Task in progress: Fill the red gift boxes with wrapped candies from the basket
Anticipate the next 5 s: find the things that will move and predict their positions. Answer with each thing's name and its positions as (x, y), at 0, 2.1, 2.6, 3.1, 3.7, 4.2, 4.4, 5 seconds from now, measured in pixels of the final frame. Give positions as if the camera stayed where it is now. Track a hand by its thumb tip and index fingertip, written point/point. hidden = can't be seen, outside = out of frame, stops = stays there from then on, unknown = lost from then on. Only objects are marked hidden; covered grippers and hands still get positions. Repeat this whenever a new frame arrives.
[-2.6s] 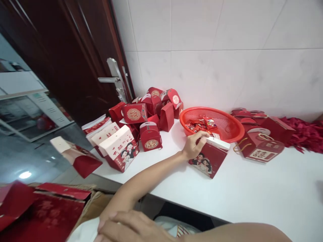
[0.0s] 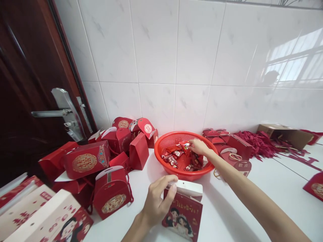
red candy packet with gold print: hidden hidden hidden (175, 149) (175, 149) (175, 149) (175, 159) hidden
right hand: (190, 147)/(188, 147) (179, 161)/(166, 154) (174, 153)/(172, 153) (182, 153)/(175, 144) (184, 145)/(179, 139) (183, 150)/(176, 141) (184, 159)/(175, 152) unknown

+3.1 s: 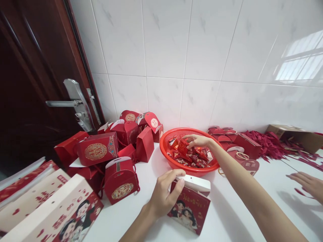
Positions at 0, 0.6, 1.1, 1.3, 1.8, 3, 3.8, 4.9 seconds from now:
red gift box with wedding couple picture: (190, 204) (190, 204) (190, 205) (190, 205) (190, 205) (192, 200) (191, 196) (185, 195)
red candy packet with gold print: (183, 147) (183, 147) (183, 147) (183, 153) hidden hidden (204, 192) hidden
left hand: (182, 178)/(185, 177) (181, 178)/(185, 176) (181, 178)/(185, 176) (181, 178)/(185, 176) (182, 178)/(186, 176) (185, 178)/(189, 167) (185, 180)/(187, 165) (175, 173)/(180, 170)
right hand: (187, 149)/(180, 139) (190, 141)/(185, 135) (189, 146)/(181, 137) (189, 155)/(180, 147) unknown

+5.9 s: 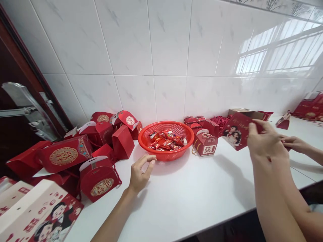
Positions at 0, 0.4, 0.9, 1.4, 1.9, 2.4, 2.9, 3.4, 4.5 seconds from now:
red gift box with wedding couple picture: (239, 130) (222, 143) stops
small red gift box with gold emblem and cord handle: (99, 179) (99, 179) (107, 170) (150, 179) (151, 185) (157, 179) (159, 182) (163, 177) (165, 175)
left hand: (153, 160)/(156, 161) (152, 161)/(156, 163) (112, 154)/(110, 152) (148, 161)/(150, 159) (140, 172)/(145, 173) (143, 181)/(156, 178) (147, 182)/(151, 158) (154, 176)/(156, 158) (148, 159)/(150, 157)
right hand: (248, 124)/(244, 119) (223, 132)/(222, 133) (221, 133)/(223, 129) (182, 154)/(177, 150) (153, 177)/(149, 173) (165, 181)/(158, 167) (172, 192)/(164, 157) (174, 183)/(167, 160) (174, 155)/(164, 142)

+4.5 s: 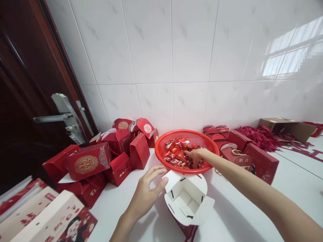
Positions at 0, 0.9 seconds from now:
right hand: (194, 170)/(181, 152) (181, 149)/(180, 142)

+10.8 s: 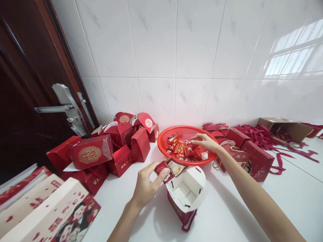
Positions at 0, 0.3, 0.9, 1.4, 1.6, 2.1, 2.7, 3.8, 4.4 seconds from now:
small red gift box with gold emblem and cord handle: (185, 194) (185, 194) (185, 194) (185, 194) (185, 194) (185, 194) (191, 202) (201, 222) (201, 219)
dark red and cream snack packet: (171, 169) (171, 169) (179, 175) (182, 186) (171, 174) (176, 175) (189, 196) hidden hidden
red candy packet: (199, 151) (197, 144) (191, 147) (190, 168) (189, 192) (192, 198) hidden hidden hidden
left hand: (166, 168)/(165, 175) (167, 168)/(164, 175) (173, 172)/(173, 169) (175, 175)/(176, 168) (173, 173)/(174, 168) (174, 174)/(175, 167) (176, 181)/(178, 172) (190, 221)/(190, 196) (185, 201)/(194, 191)
right hand: (190, 143)/(194, 143) (192, 130)/(195, 138) (190, 150)/(189, 147) (186, 177)/(193, 169) (184, 189)/(192, 181) (177, 182)/(179, 177) (199, 180)/(194, 171) (198, 192)/(201, 174) (211, 189)/(202, 186)

